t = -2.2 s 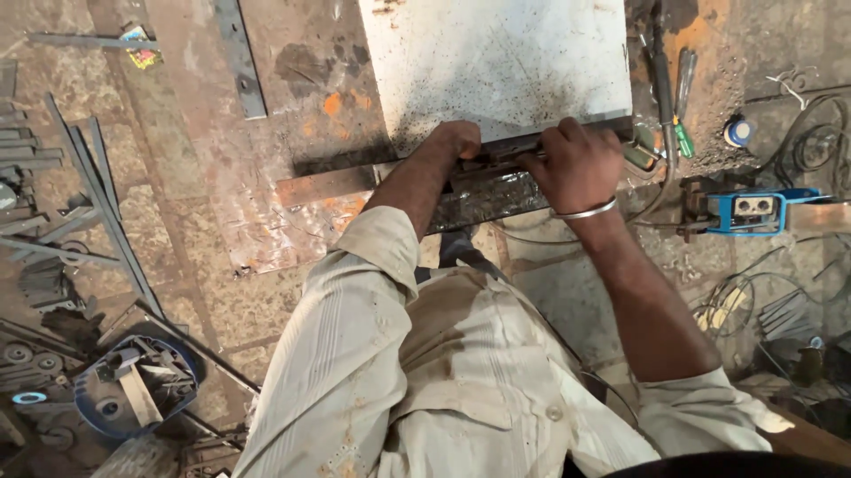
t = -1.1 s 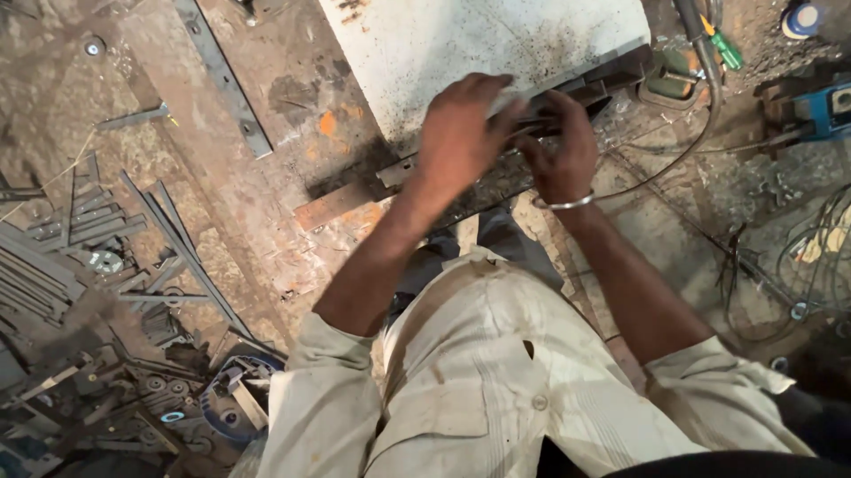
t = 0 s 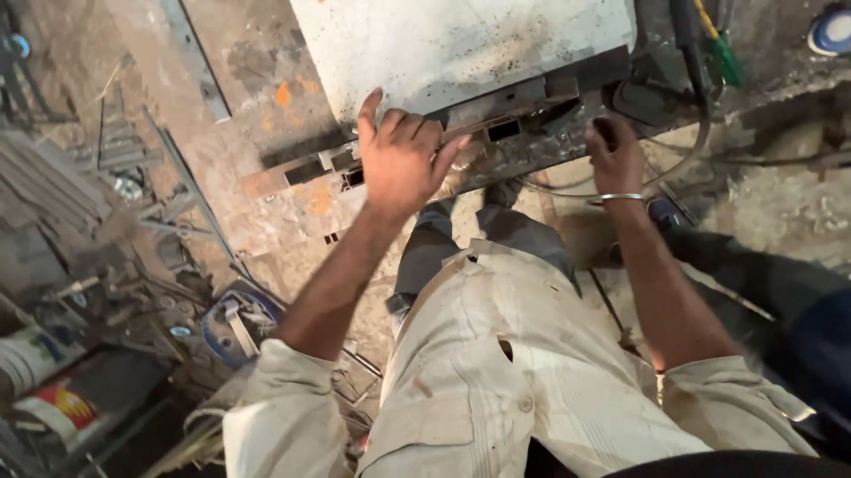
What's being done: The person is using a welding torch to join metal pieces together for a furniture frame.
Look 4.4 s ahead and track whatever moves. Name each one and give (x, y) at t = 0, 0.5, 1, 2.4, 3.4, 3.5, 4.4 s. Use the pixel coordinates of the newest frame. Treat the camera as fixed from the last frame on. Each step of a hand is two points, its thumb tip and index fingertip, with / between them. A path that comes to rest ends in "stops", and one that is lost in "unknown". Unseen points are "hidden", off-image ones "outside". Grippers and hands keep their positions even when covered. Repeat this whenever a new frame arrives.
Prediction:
short round metal pin: hidden hidden hidden (642, 52) (553, 113) (553, 112) (549, 107)
left hand: (472, 145)/(439, 141) (464, 137)/(445, 138) (511, 191)/(497, 173) (554, 134)/(534, 92) (561, 120)/(538, 91) (559, 116)/(537, 91) (555, 117)/(537, 94)
right hand: (588, 132)/(594, 123) (584, 127)/(594, 116) (594, 121)/(628, 94) (679, 54)/(686, 51) (552, 114)/(558, 100) (562, 112)/(561, 98) (550, 139)/(561, 117)

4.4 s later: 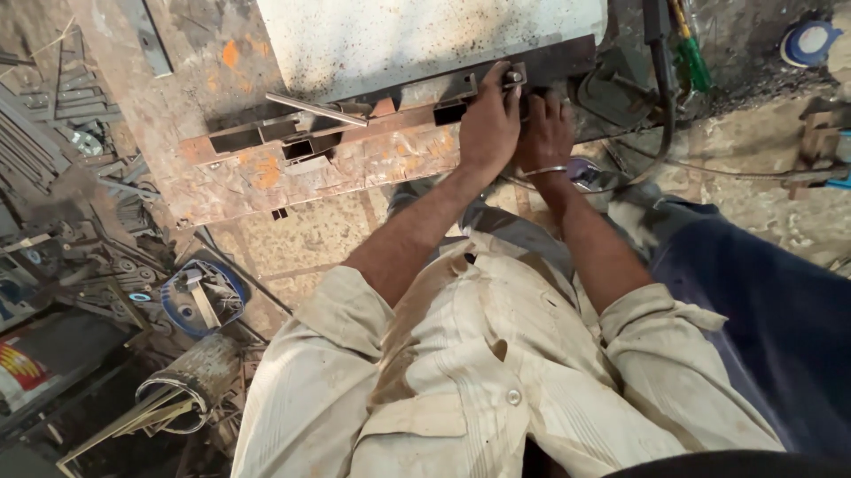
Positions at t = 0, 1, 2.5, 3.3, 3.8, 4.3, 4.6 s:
short square metal tube piece: hidden (579, 94) (519, 62) (514, 74) (519, 71) stops
right hand: (518, 117)/(530, 93) (560, 119)/(574, 84) (530, 57)/(534, 42) (527, 82)/(533, 49) (548, 71)/(559, 37) (514, 83)/(529, 50) (524, 89)/(539, 39)

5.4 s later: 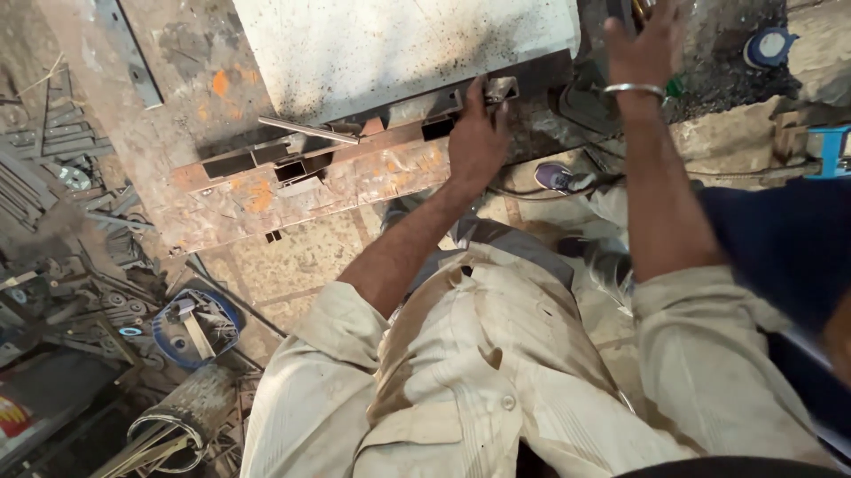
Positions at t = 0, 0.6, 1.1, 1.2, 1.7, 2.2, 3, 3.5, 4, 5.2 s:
black welding torch with cable: (618, 12) (669, 16) (664, 174) (643, 185) (589, 209) (588, 220) (573, 220) (567, 220) (567, 231) hidden
short square metal tube piece: (501, 90) (503, 90) (515, 90) (514, 91) (518, 114) (517, 113) (516, 112) (512, 115) (507, 117) (520, 104)
left hand: (505, 106)/(477, 73) (503, 101)/(480, 72) (495, 116)/(483, 69) (490, 119)/(482, 70) (492, 112)/(487, 87) (493, 111)/(493, 83) (497, 111)/(492, 85) (498, 114)/(497, 83) (497, 111)/(493, 74) (474, 247)/(473, 239)
right hand: (605, 30)/outside (632, 41)/(658, 1) (571, 185)/(597, 167) (559, 195)/(583, 178) (526, 206)/(532, 199) (519, 192)/(523, 198) (508, 192)/(517, 199) (505, 192)/(513, 206) (505, 194)/(513, 208) unknown

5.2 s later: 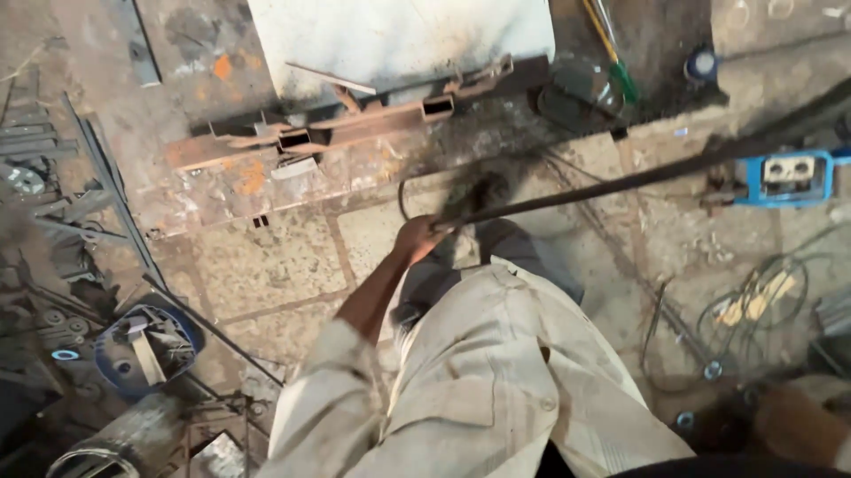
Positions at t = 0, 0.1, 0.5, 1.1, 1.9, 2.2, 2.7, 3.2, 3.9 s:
short square metal tube piece: (500, 69) (500, 69) (500, 69) (494, 65) (494, 69) (490, 90) (489, 85) (498, 73) (499, 69)
left hand: (452, 233)/(451, 226) (440, 224)/(437, 216) (525, 147)/(480, 133) (519, 89)/(476, 83) (505, 88)/(481, 86) (499, 113)/(476, 99) (494, 103)/(479, 101) (504, 90)/(482, 87) (505, 86)/(482, 82)

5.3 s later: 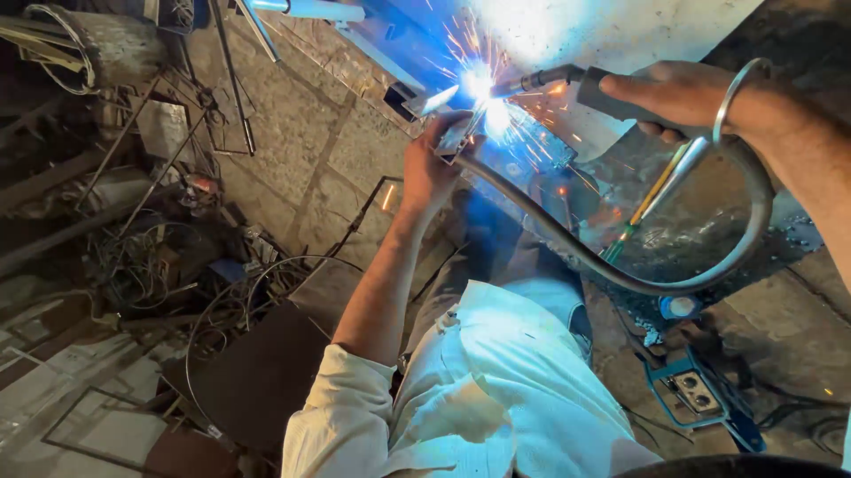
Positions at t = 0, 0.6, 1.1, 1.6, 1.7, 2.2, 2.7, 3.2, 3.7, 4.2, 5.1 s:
black welding torch with cable: (618, 97) (608, 125) (596, 141) (580, 158) (576, 162) (560, 178) (547, 191) (536, 202) (526, 203) (521, 199) (506, 202)
short square metal tube piece: (456, 135) (456, 132) (455, 126) (455, 121) (454, 121) (458, 109) (460, 107) (462, 105) (469, 100) (482, 94) (482, 94)
left hand: (480, 139)/(467, 114) (481, 139)/(468, 115) (480, 136)/(469, 113) (480, 138)/(466, 114) (480, 138)/(466, 112) (478, 136)/(468, 108) (467, 133)/(472, 106) (475, 138)/(465, 109) (472, 139)/(472, 108) (446, 173)/(419, 111) (378, 185)/(355, 138)
right hand: (606, 91)/(636, 122) (604, 117)/(604, 138) (595, 139)/(613, 170) (581, 160)/(587, 177) (579, 166)/(582, 175) (562, 185)/(565, 202) (545, 197)/(543, 207) (534, 206)/(529, 229) (523, 209)/(520, 235) (514, 211)/(519, 225) (496, 213)/(512, 218)

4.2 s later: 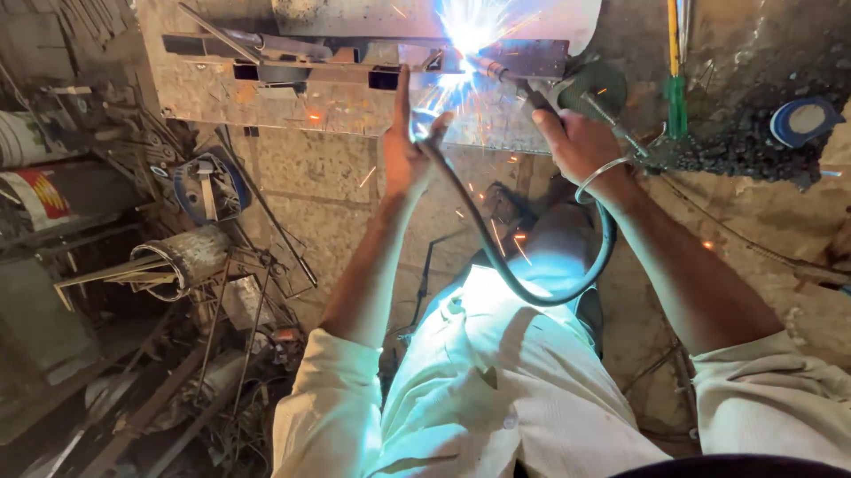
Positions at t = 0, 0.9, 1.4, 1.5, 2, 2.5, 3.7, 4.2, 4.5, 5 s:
black welding torch with cable: (540, 106) (529, 122) (528, 121) (525, 122) (521, 127) (590, 129) (421, 207) (397, 150) (406, 139) (403, 138)
left hand: (453, 116)/(398, 66) (404, 174)/(364, 140) (398, 185)/(359, 153) (398, 187)/(358, 155) (389, 194)/(353, 163) (377, 211)/(348, 184) (356, 167)/(362, 153) (390, 137)/(404, 128) (387, 142)/(399, 140) (386, 140)/(398, 128)
right hand: (538, 115)/(556, 139) (524, 134)/(546, 141) (523, 132)/(546, 143) (521, 135)/(544, 145) (514, 143)/(538, 153) (606, 114)/(587, 131) (417, 221)/(405, 215) (382, 171)/(405, 168) (391, 156)/(416, 159) (388, 154)/(413, 160)

